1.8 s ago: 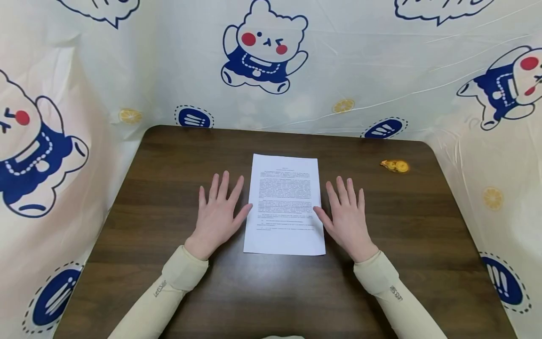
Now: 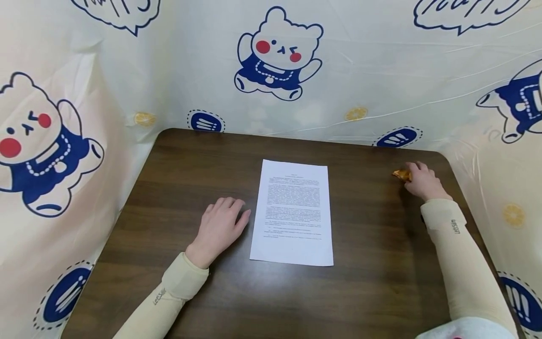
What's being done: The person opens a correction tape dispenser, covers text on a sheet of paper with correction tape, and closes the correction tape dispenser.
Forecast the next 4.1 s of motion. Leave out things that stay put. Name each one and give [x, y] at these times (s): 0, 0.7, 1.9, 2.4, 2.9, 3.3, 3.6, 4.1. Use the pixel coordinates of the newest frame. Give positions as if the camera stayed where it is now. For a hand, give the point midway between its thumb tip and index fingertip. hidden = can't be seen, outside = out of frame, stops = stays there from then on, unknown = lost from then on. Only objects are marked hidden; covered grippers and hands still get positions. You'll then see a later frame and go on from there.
yellow correction tape dispenser: [404, 175] [402, 177] [379, 188] [358, 194] [338, 202] [327, 209] [321, 212] [315, 211]
left hand: [237, 209] [236, 210] [240, 212] [241, 216] stops
right hand: [402, 174] [400, 179] [370, 189] [349, 194] [330, 205] [317, 212] [311, 215] [306, 216]

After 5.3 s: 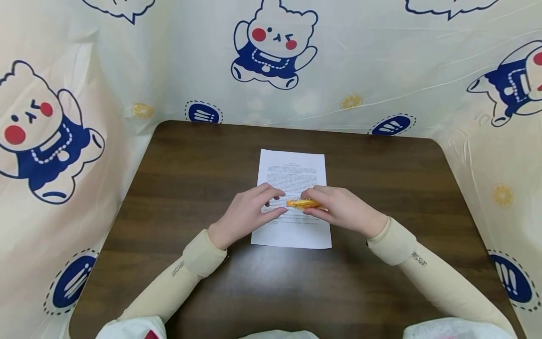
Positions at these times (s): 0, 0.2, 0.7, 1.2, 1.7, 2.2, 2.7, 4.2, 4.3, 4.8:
left hand: [277, 207] [283, 208] [285, 210] [285, 207] [286, 207] [288, 210] [281, 210] [281, 201] [281, 202] [286, 206]

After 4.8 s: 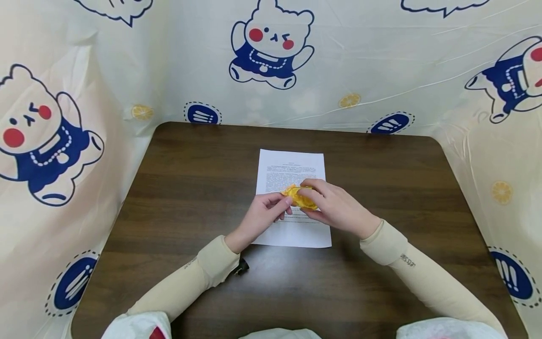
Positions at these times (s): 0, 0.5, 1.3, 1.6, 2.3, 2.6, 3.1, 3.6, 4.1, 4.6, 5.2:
yellow correction tape dispenser: [300, 197] [308, 194] [311, 186] [315, 176] [298, 184] [291, 182] [286, 181] stops
printed sheet of white paper: [293, 206] [293, 206] [294, 213] [292, 214] [293, 226] [300, 219] stops
left hand: [284, 205] [269, 205] [265, 210] [265, 203] [266, 203] [268, 195] [264, 195] [263, 193] [260, 215] unknown
right hand: [294, 205] [303, 201] [304, 183] [307, 175] [287, 188] [280, 186] [275, 186] [275, 188] [275, 188] [271, 190] [271, 191]

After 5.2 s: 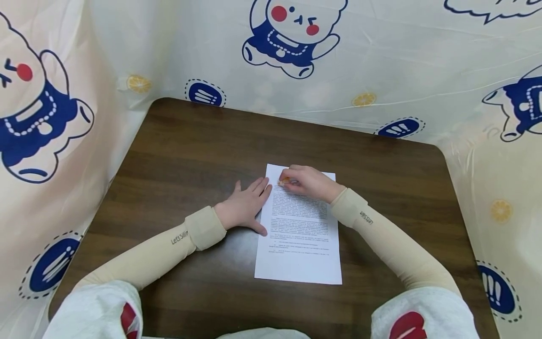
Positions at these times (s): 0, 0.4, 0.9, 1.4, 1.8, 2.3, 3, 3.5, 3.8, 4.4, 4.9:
yellow correction tape dispenser: [288, 180] [289, 180] [289, 181] [291, 181] [295, 181] [300, 181] [304, 182] [310, 178] [311, 177] [312, 178] [316, 182]
right hand: [274, 186] [275, 186] [276, 186] [278, 187] [283, 187] [287, 187] [292, 188] [297, 180] [300, 178] [301, 181] [305, 184]

